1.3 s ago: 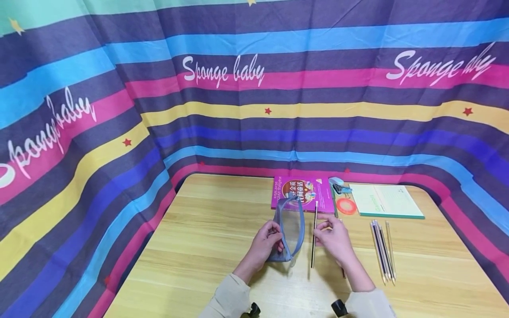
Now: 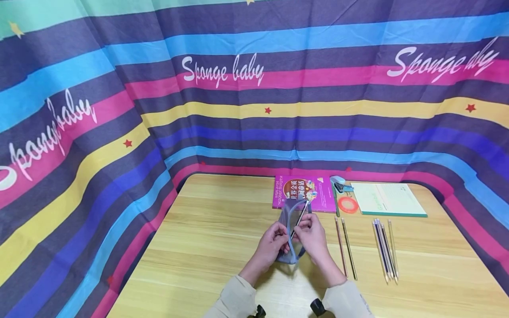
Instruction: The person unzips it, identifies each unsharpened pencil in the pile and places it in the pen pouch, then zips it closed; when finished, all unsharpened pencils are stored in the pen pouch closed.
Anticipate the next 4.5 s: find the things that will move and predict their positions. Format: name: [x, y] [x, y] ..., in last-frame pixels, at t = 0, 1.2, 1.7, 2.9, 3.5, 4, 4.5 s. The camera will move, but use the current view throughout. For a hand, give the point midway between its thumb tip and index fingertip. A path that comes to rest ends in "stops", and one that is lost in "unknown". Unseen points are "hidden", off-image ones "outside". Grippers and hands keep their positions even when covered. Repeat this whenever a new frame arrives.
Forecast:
right hand: [297, 227] [291, 237] [291, 235] [328, 236] [339, 234] [349, 234] [352, 238]

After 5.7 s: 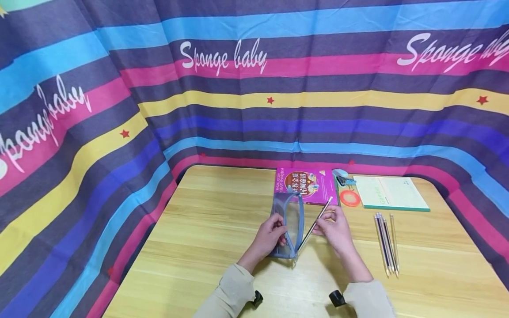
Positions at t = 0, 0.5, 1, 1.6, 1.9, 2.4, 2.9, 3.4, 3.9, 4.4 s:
black and yellow striped pencil: [313, 226] [302, 226] [298, 221] hidden hidden hidden hidden hidden hidden hidden
right hand: [322, 217] [306, 219] [298, 223] [294, 227] [290, 229] [299, 223] [330, 222] [334, 224] [338, 233] [337, 232]

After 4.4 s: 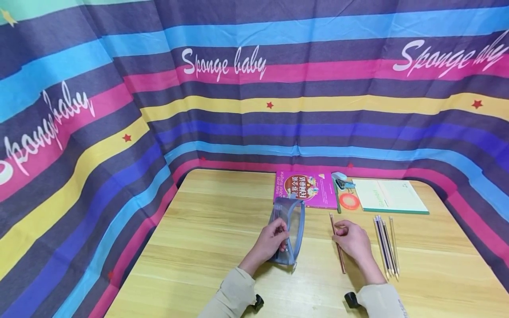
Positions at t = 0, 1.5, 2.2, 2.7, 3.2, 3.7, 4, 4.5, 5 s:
red striped pencil: [337, 244] [337, 245] [337, 245] [336, 246] [335, 248] [335, 247] [331, 243] [318, 238] [305, 238]
right hand: [336, 234] [337, 237] [337, 237] [336, 237] [334, 238] [335, 238] [332, 231] [324, 221] [314, 222]

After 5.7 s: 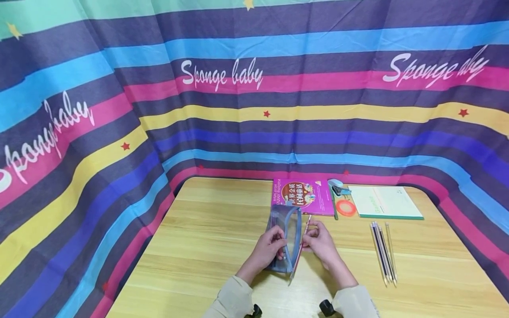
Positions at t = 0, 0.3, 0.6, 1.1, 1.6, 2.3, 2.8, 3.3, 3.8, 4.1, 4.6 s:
red striped pencil: [300, 249] [300, 248] [300, 248] [300, 248] [299, 248] [299, 249] [298, 249] [296, 248] [299, 241] [306, 231] [295, 236]
right hand: [306, 234] [303, 235] [302, 236] [301, 237] [300, 237] [300, 239] [299, 239] [298, 237] [302, 231] [311, 224] [297, 232]

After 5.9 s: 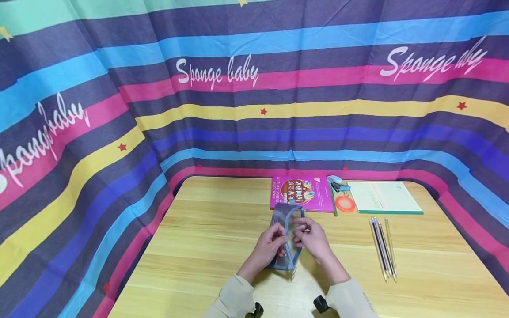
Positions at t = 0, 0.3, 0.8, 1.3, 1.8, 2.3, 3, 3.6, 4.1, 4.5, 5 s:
blue-gray mesh pen pouch: [286, 237] [286, 237] [287, 236] [286, 236] [284, 237] [283, 238] [283, 237] [280, 238] [286, 233] [288, 232] [290, 221]
left hand: [286, 242] [286, 241] [284, 240] [285, 240] [288, 245] [290, 246] [288, 245] [288, 246] [289, 265] [285, 260] [279, 244]
right hand: [294, 230] [299, 229] [305, 230] [301, 233] [295, 229] [293, 232] [292, 232] [288, 227] [296, 227] [297, 225] [299, 224]

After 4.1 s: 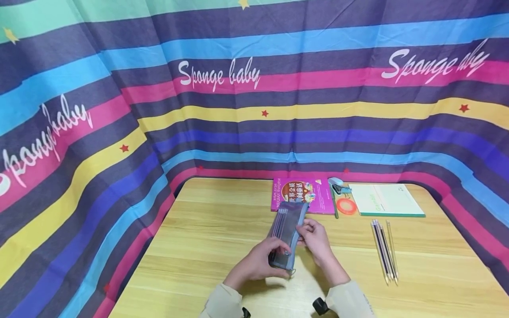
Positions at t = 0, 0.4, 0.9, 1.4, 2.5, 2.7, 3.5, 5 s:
blue-gray mesh pen pouch: [287, 235] [289, 234] [291, 223] [290, 219] [288, 219] [287, 219] [285, 218] [280, 228]
left hand: [289, 267] [286, 262] [280, 245] [273, 235] [275, 236] [276, 237] [268, 234] [242, 235]
right hand: [297, 229] [298, 227] [300, 226] [286, 230] [274, 241] [277, 237] [290, 231] [316, 232]

